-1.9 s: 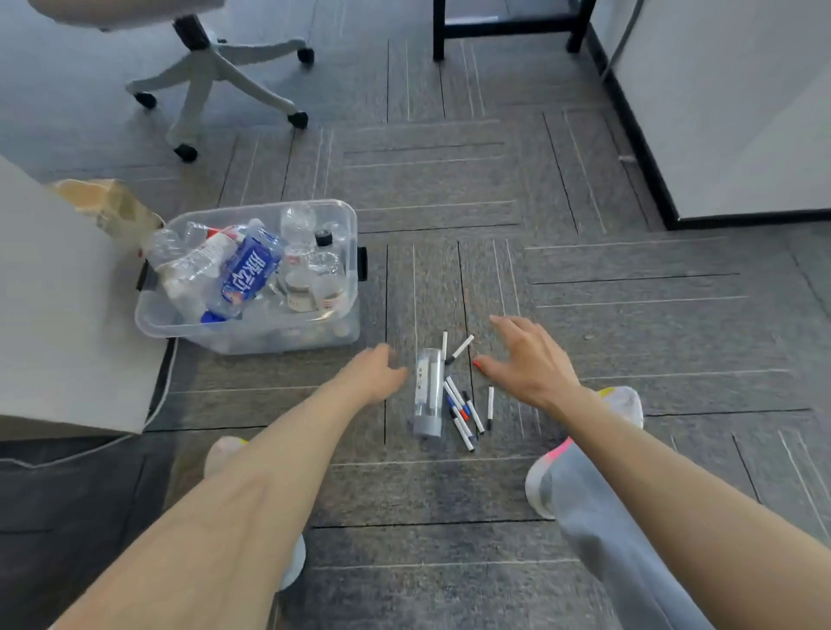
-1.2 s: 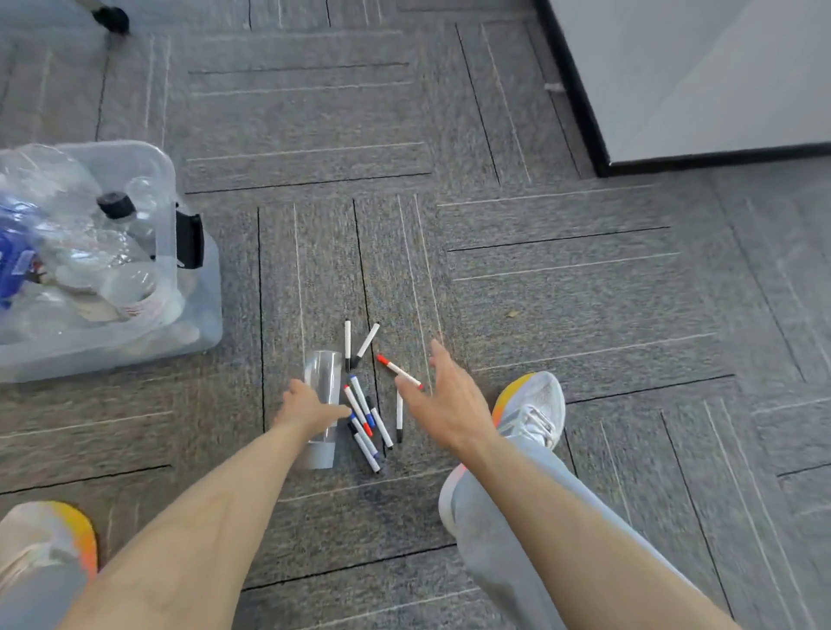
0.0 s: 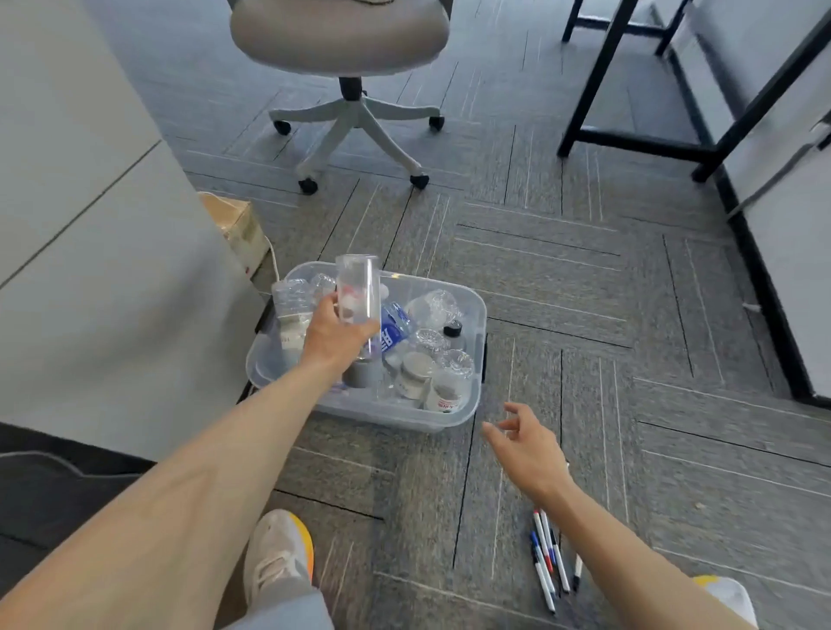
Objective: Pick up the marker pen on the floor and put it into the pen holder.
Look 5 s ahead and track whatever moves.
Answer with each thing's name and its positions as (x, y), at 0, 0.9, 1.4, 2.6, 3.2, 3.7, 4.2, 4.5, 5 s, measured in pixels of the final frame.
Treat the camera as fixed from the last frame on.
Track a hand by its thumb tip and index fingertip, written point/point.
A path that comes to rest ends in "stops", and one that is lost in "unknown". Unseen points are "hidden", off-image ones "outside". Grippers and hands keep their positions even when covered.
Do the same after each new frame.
clear plastic tube with gray cap: (360, 318) (386, 350) stops
bunch of white markers (blue, red, black caps): (543, 566) (543, 566) (543, 566) (541, 546) (529, 547) (523, 523) (509, 529) (521, 521) (551, 518)
bunch of white markers (black, red, blue caps): (569, 566) (569, 566) (569, 566) (569, 566) (569, 566) (576, 548) (620, 527) (672, 534) (607, 541)
left hand: (378, 323)/(356, 303) (411, 379)/(365, 349) (492, 550)/(457, 482) (549, 565)/(522, 555) (540, 528)/(544, 544) (534, 517)/(533, 528) (522, 533)/(501, 532) (530, 521)/(521, 539) (573, 517)/(559, 533)
right hand: (484, 419)/(505, 400) (499, 404)/(518, 382) (600, 559)/(605, 479) (634, 590)/(631, 574) (603, 566)/(613, 558) (568, 563)/(592, 553) (616, 527)/(618, 536) (654, 533)/(660, 533) (589, 546)/(603, 546)

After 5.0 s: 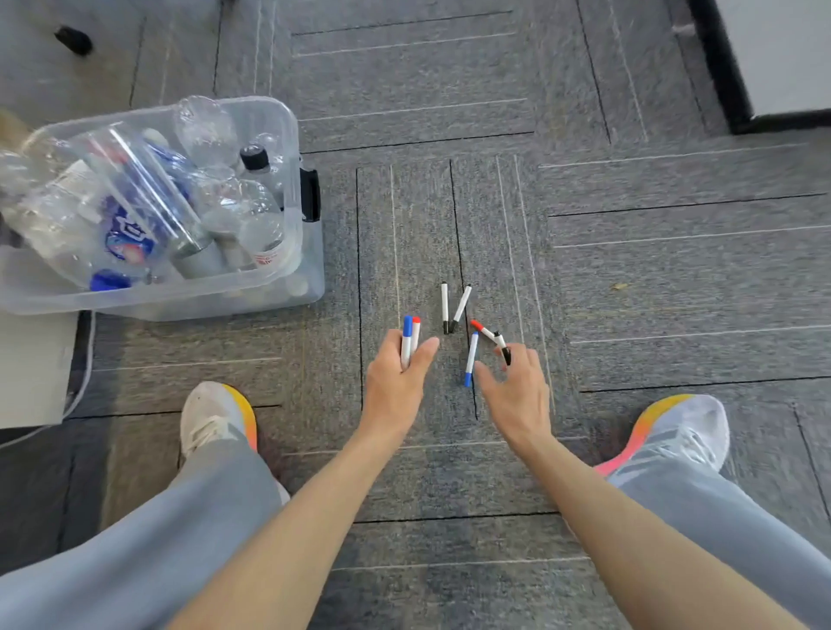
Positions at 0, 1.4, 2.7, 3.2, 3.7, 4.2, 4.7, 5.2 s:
bunch of white markers (blue, red, black caps): (409, 346) (461, 301) (210, 345) hidden hidden hidden hidden hidden
bunch of white markers (black, red, blue caps): (503, 351) (548, 344) (396, 307) hidden hidden hidden hidden hidden
left hand: (433, 337)/(417, 359) (458, 312)/(428, 303) (310, 311)/(283, 379) unknown
right hand: (478, 362)/(498, 357) (535, 353)/(530, 357) (375, 277)/(392, 324) unknown

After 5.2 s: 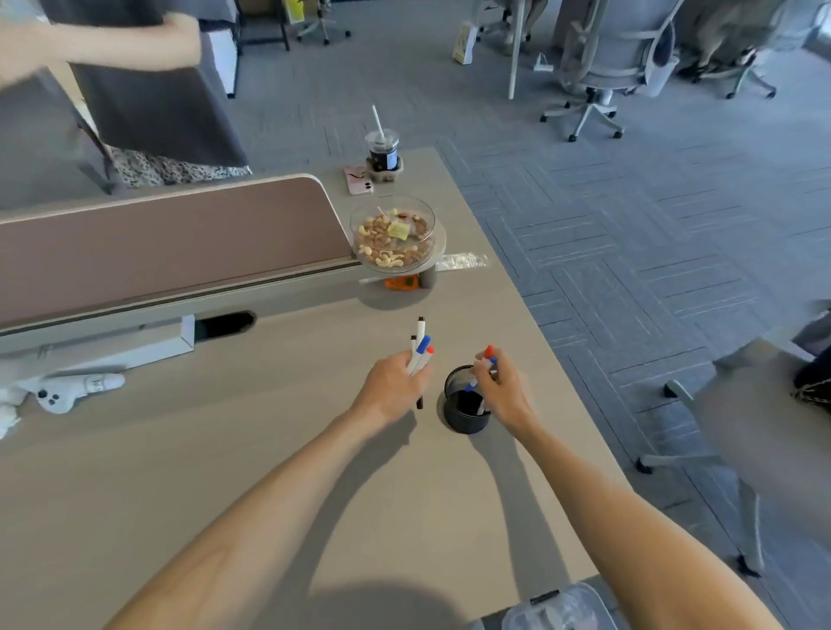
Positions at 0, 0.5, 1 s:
bunch of white markers (blue, red, black caps): (419, 360) (442, 355) (486, 368)
bunch of white markers (black, red, blue caps): (483, 379) (468, 399) hidden
left hand: (428, 358)/(406, 381) (452, 355)/(437, 379) (495, 362)/(490, 365)
right hand: (479, 358)/(476, 363) (510, 362)/(505, 348) (590, 366)/(577, 354)

